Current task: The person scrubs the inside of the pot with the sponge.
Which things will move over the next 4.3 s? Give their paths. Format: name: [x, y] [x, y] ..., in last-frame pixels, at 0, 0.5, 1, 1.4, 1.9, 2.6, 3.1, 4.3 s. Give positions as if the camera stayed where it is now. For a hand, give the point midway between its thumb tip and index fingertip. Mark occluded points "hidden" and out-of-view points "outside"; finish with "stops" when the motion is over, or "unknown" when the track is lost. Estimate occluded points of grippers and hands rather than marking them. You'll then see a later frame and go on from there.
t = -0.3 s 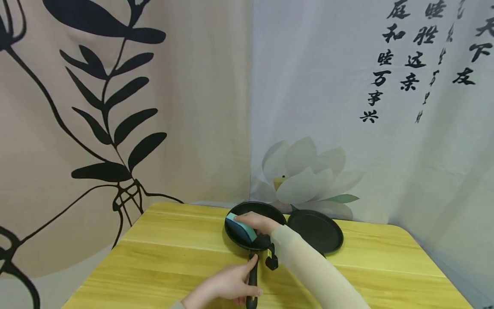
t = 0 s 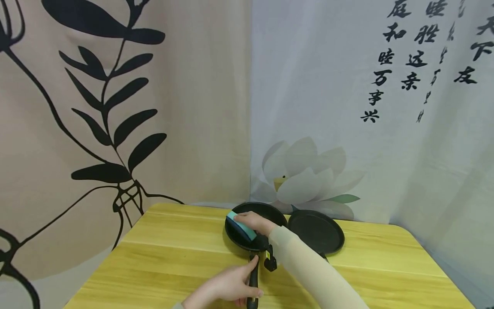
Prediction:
teal sponge with dark scouring side: [241, 227] [241, 225] [241, 224] [242, 222] [246, 219] [256, 220] [260, 221] [264, 228]
right hand: [229, 216] [230, 215] [231, 217] [232, 215] [238, 213] [247, 218] [251, 220] [254, 225]

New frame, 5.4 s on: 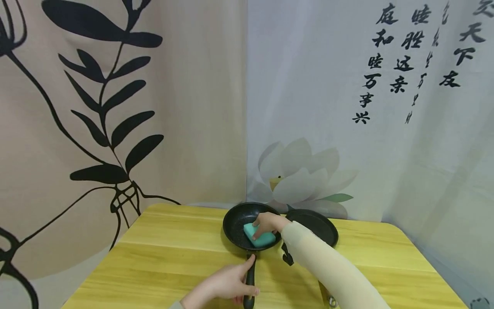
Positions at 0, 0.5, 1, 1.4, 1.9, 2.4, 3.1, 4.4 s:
teal sponge with dark scouring side: [259, 234] [255, 235] [250, 236] [245, 235] [242, 233] [243, 229] [247, 223] [257, 229]
right hand: [247, 232] [244, 234] [238, 234] [233, 233] [230, 230] [231, 225] [237, 220] [246, 225]

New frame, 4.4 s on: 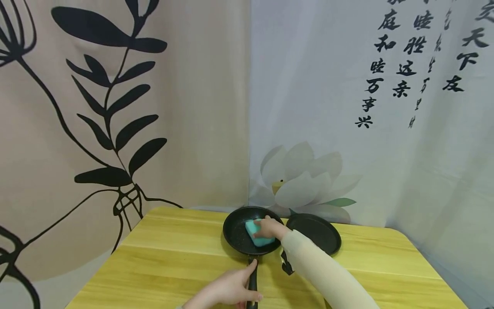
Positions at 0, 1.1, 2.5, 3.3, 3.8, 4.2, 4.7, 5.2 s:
teal sponge with dark scouring side: [259, 233] [254, 237] [291, 209] [333, 210] [350, 220] [356, 225] [360, 235] [357, 237]
right hand: [248, 228] [244, 237] [284, 205] [325, 205] [342, 215] [350, 221] [353, 230] [351, 233]

